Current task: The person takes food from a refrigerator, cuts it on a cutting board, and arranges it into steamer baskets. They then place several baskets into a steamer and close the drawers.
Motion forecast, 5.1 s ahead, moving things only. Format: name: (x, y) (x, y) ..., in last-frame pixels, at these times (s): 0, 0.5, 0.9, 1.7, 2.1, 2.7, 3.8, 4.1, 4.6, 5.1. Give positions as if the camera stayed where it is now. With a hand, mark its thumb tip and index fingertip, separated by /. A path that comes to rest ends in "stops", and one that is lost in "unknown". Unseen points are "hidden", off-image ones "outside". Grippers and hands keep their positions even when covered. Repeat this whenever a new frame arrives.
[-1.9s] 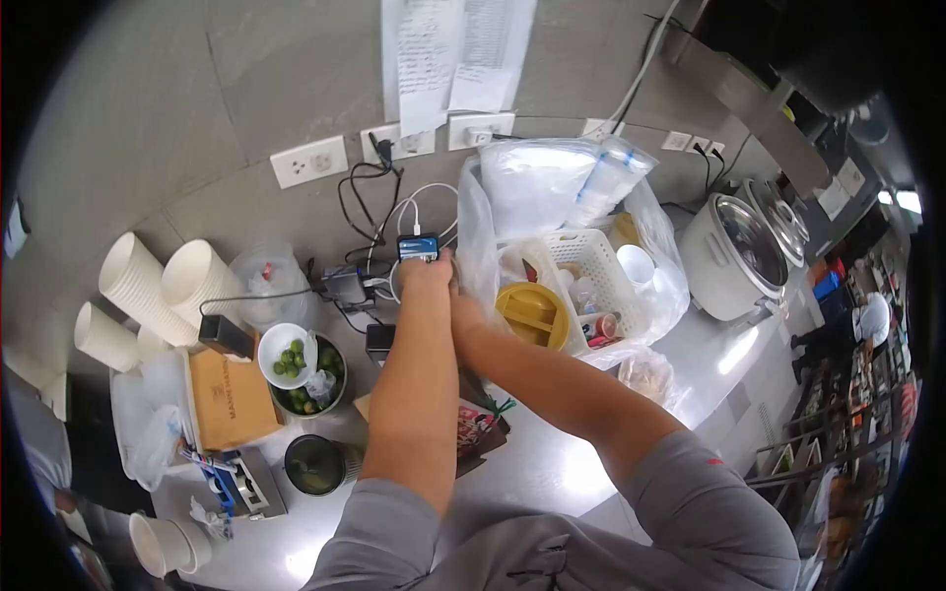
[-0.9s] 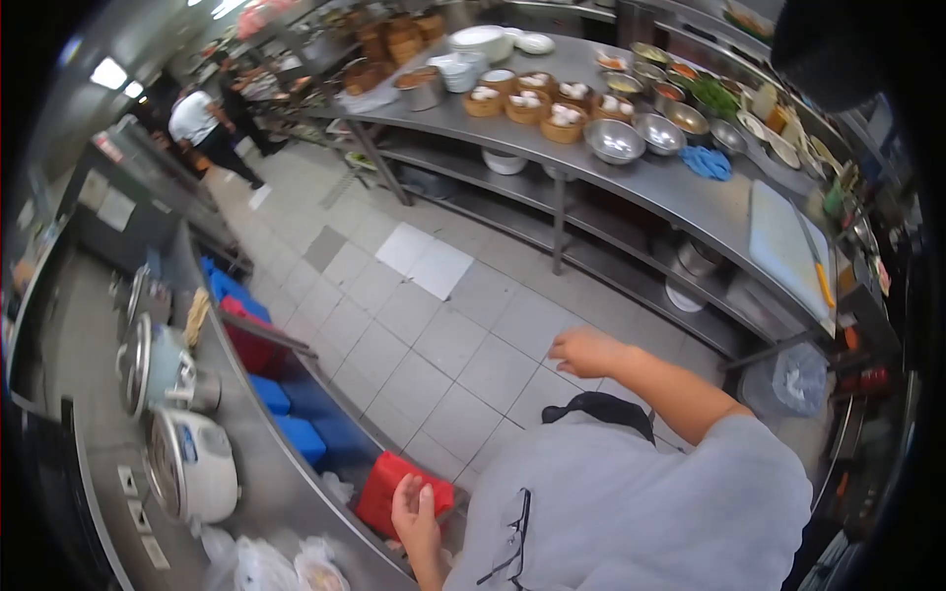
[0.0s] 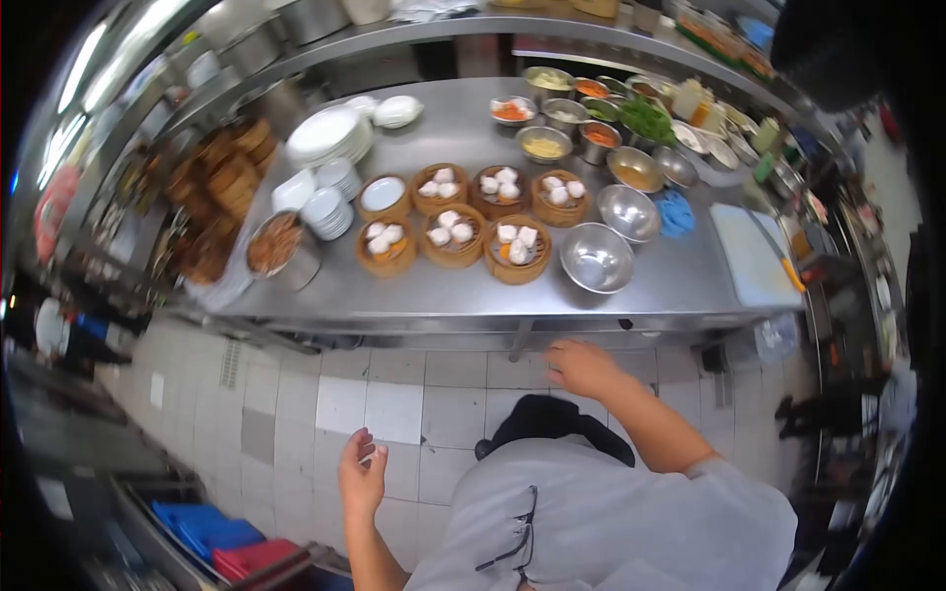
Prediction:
refrigerator door: hidden hidden (88, 436) (88, 436) (88, 436) (88, 436) (88, 436) (55, 449) (45, 411) (47, 409)
left hand: (384, 445)/(365, 429) (334, 379)/(325, 372) (318, 486)/(318, 493) (208, 470)/(214, 476) (192, 469)/(199, 474) (79, 428)/(82, 431) (43, 414)/(41, 421) (41, 411)/(42, 423) (43, 372)/(40, 380) (47, 367)/(47, 368)
right hand: (551, 372)/(549, 358) (399, 299)/(406, 296) (375, 349)/(380, 346) (159, 351)/(167, 351) (122, 376)/(124, 371) (96, 376)/(97, 372) (61, 409)/(61, 410) (56, 409)/(56, 413) (61, 413)/(62, 415) (56, 422)/(56, 426)

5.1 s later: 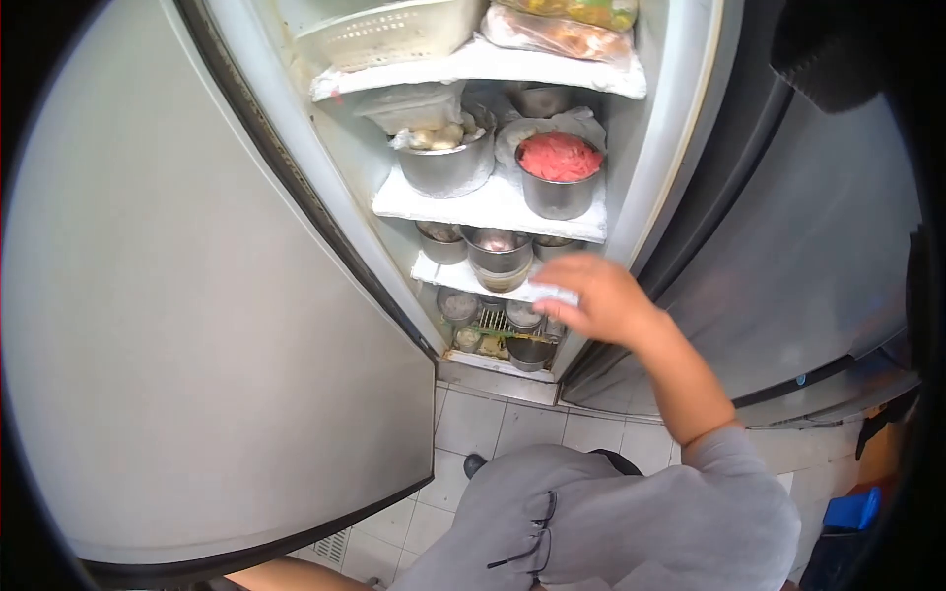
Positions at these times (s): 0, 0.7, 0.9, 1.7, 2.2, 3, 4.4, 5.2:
refrigerator door: (207, 332) (190, 278) (187, 244) (164, 232) (164, 232) (164, 232) (164, 232) (392, 240)
steel bowl of green cabbage rolls: hidden hidden hidden outside (600, 204) outside outside hidden
steel bowl of wrapped orange food: hidden outside outside outside (601, 290) (677, 360) outside hidden
plastic-wrapped orange food portion: hidden hidden hidden hidden (621, 326) (727, 358) hidden (366, 503)
left hand: outside/(188, 552) (180, 479)/(156, 453) (175, 467)/(152, 443) (142, 510)/(110, 495) (576, 279)/(564, 250) (721, 287)/(780, 253) (134, 514)/(127, 498) (349, 501)/(362, 482)
right hand: (541, 303)/(538, 277) (557, 105)/(549, 87) (519, 120)/(535, 113) outside (640, 354)/(681, 329) (703, 451)/(725, 436) outside (617, 585)/(646, 583)

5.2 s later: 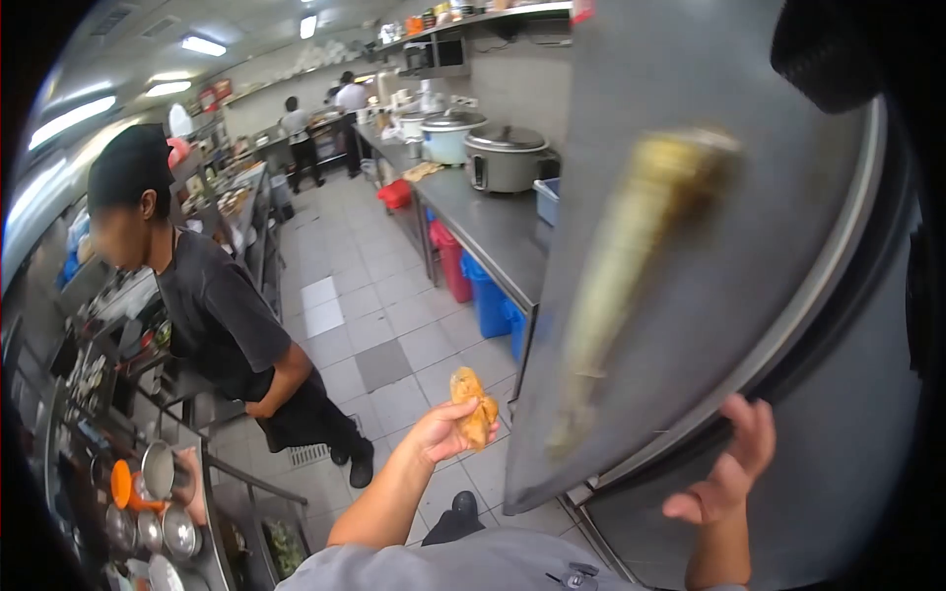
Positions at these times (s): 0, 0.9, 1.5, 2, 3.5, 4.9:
refrigerator door: (673, 251) (596, 305) hidden hidden hidden hidden
plastic-wrapped orange food portion: (471, 406) (343, 296) (290, 242) (276, 200) (284, 154) (260, 158)
left hand: (467, 393)/(481, 392) (331, 285)/(343, 287) (293, 238)/(286, 242) (273, 197)/(275, 199) (275, 156)/(272, 157) (231, 171)/(229, 175)
right hand: (663, 509)/(716, 453) (561, 361)/(582, 348) (378, 209)/(376, 204) (339, 191)/(339, 190) (284, 154)/(284, 154) (260, 158)/(260, 159)

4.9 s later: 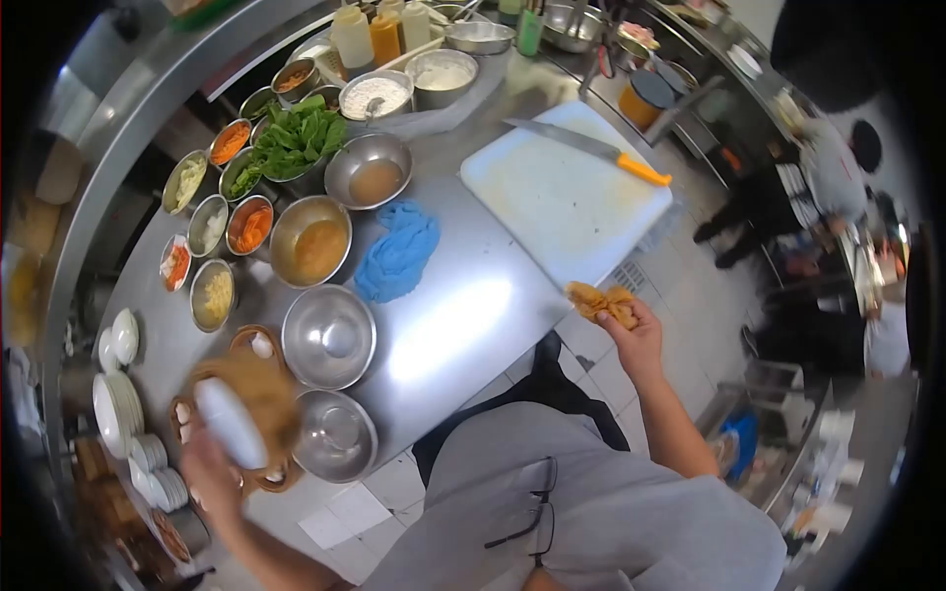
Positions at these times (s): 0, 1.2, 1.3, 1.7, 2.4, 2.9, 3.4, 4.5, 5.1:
plastic-wrapped orange food portion: (603, 303) (752, 215) (753, 221) (746, 221) (726, 230) (717, 251) (719, 245) (703, 215) (650, 213)
bamboo steamer basket with white dish: (244, 414) (453, 321) stops
blue cloth: (396, 251) (526, 151) (522, 152) (612, 244) (582, 249) stops
left hand: (207, 432)/(202, 415) (524, 157)/(511, 143) (520, 160)/(506, 146) (606, 270)/(612, 253) (606, 324)/(582, 309) (598, 308)/(569, 305) (593, 325)/(565, 324) (670, 252)/(645, 239) (655, 205)/(642, 209)
right hand: (602, 310)/(606, 295) (756, 215)/(753, 218) (757, 220)/(754, 223) (750, 219)/(746, 223) (734, 234)/(733, 230) (720, 249)/(720, 252) (724, 243)/(722, 247) (710, 220)/(700, 214) (688, 197)/(680, 180)

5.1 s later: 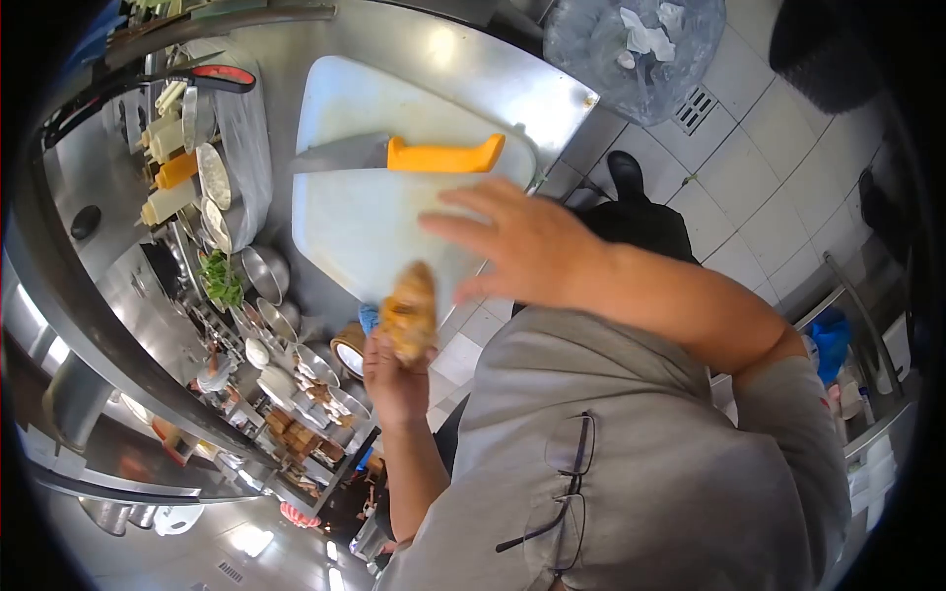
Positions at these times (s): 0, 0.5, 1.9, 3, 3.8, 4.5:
plastic-wrapped orange food portion: (409, 312) (379, 264) (363, 283) (376, 269) (355, 386) (345, 384)
knife with orange handle: (393, 154) (393, 154) (395, 280) (401, 181) stops
left hand: (383, 335)/(395, 311) (384, 280)/(356, 270) (381, 308)/(376, 304) (350, 293)/(353, 293) (346, 403)/(341, 388) (342, 394)/(341, 390)
right hand: (460, 282)/(448, 230) (465, 173)/(444, 134) (423, 321)/(445, 297) (423, 296)/(374, 266) (367, 386)/(346, 369) (345, 373)/(334, 368)

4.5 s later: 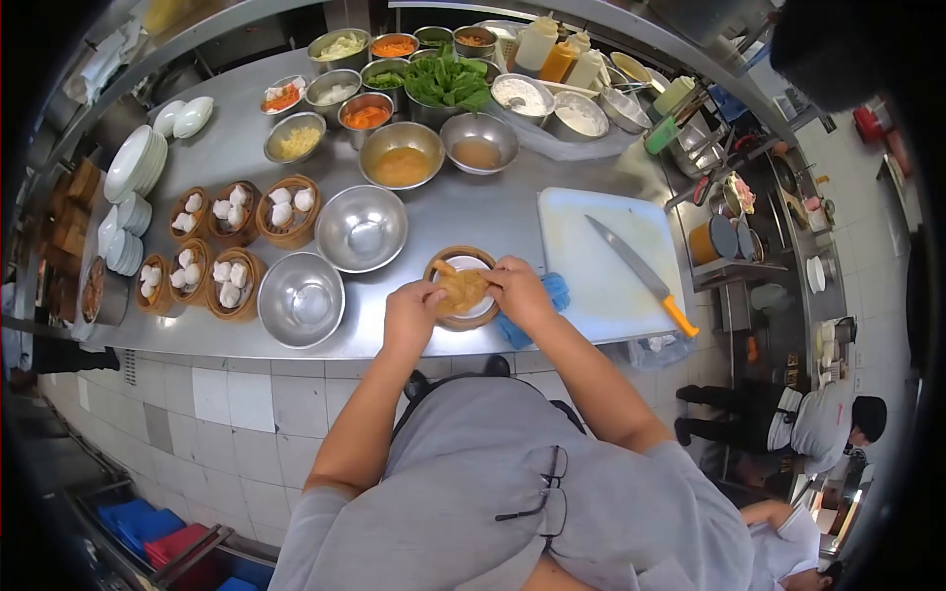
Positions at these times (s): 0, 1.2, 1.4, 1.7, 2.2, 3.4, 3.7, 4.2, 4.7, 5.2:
plastic-wrapped orange food portion: (461, 288) (464, 280) (474, 274) (473, 280) (472, 284) (471, 285) (475, 280) (482, 282) hidden hidden
left hand: (440, 289)/(435, 286) (466, 279)/(459, 262) (482, 279)/(475, 249) (473, 275)/(474, 261) (466, 274)/(473, 258) (474, 287)/(482, 258) (487, 283)/(485, 260) (480, 280)/(479, 276) (487, 291)/(485, 275) (495, 295)/(487, 289)
right hand: (488, 284)/(485, 267) (474, 273)/(467, 261) (478, 267)/(470, 262) (476, 260)/(468, 256) (473, 262)/(476, 257) (474, 267)/(473, 268) (482, 263)/(480, 264) (487, 271)/(479, 281) (492, 291)/(491, 279) (501, 306)/(506, 304)

